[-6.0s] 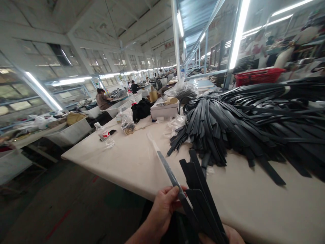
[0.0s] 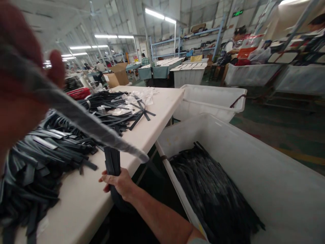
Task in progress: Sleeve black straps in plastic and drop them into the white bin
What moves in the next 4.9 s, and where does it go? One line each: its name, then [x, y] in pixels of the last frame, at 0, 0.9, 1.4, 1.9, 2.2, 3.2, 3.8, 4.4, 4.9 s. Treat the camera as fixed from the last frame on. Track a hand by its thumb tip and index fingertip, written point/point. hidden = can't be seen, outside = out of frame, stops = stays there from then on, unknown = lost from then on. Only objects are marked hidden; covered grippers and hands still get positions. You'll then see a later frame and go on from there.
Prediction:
bundle of black straps: [115, 173] [90, 186] [72, 196] [40, 233] [38, 241] outside [31, 229] [38, 226] outside

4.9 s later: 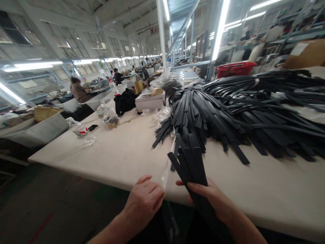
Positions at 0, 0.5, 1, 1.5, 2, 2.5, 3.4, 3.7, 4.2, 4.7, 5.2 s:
bundle of black straps: [193, 173] [179, 173] [183, 171] [215, 185] [219, 209] [212, 202] [211, 202] [208, 192] [202, 192] [197, 197] [141, 206]
black strap: [179, 171] [166, 172] [169, 170] [195, 175] [194, 209] [190, 206] [191, 203] [191, 196] [179, 189] [173, 193] [99, 236]
clear plastic sleeve: [168, 169] [173, 193] [175, 199] [124, 129] [176, 162] [178, 167] [179, 165] [182, 162] [165, 152] [164, 158] outside
left hand: [161, 192]/[161, 199] [175, 206]/[169, 204] [180, 200]/[181, 206] [109, 157]/[113, 158] [174, 167]/[175, 171] [176, 175]/[179, 181] [177, 174]/[179, 177] [190, 185]/[192, 188] [173, 175]/[176, 177] [177, 193]/[182, 198] [48, 240]/[45, 240]
right hand: [187, 181]/[180, 182] [174, 185]/[179, 191] [177, 184]/[180, 190] [202, 192]/[204, 201] [205, 233]/[209, 238] [202, 227]/[205, 231] [202, 223]/[204, 227] [199, 211]/[196, 207] [191, 209]/[192, 210] [186, 214]/[185, 214] [142, 237]/[144, 236]

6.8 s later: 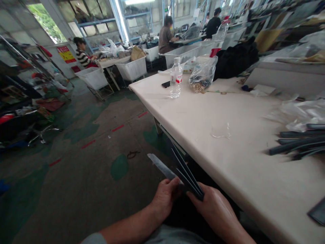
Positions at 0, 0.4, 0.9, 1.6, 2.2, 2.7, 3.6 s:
bundle of black straps: [190, 179] [190, 181] [191, 183] [196, 189] [205, 195] [228, 194] outside
black strap: [173, 177] [173, 176] [176, 176] [179, 174] [184, 177] [201, 202] [189, 194]
clear plastic sleeve: [161, 167] [166, 166] [171, 169] [176, 168] [180, 171] [194, 192] [184, 189]
left hand: [179, 178]/[179, 182] [180, 176]/[180, 179] [186, 181]/[185, 185] [188, 179]/[186, 183] [191, 179]/[189, 182] [192, 183]/[198, 187] [153, 147]/[159, 141]
right hand: [192, 193]/[193, 199] [193, 195]/[194, 201] [195, 197]/[194, 202] [200, 208]/[201, 213] [206, 216]/[208, 221] [214, 202]/[212, 205] outside

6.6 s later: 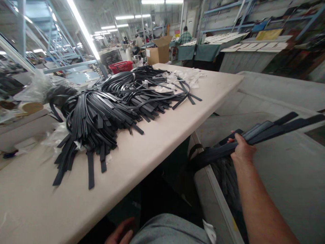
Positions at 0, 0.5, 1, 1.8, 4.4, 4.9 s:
bundle of black straps: [251, 138] [214, 148] [167, 161] [117, 184] hidden [126, 151]
black strap: hidden hidden hidden [101, 206] hidden [113, 156]
clear plastic sleeve: hidden hidden hidden hidden [51, 142] [63, 185]

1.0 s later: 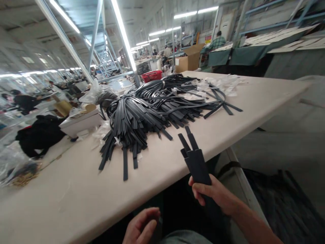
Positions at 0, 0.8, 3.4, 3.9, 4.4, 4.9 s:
bundle of black straps: [200, 173] [149, 183] hidden [157, 154] [141, 180] [141, 178]
black strap: hidden [135, 200] hidden [145, 156] [129, 193] [127, 189]
clear plastic sleeve: hidden hidden [98, 135] [109, 171] [125, 206] [127, 204]
right hand: [192, 185]/[190, 185] [145, 204]/[148, 209] unknown

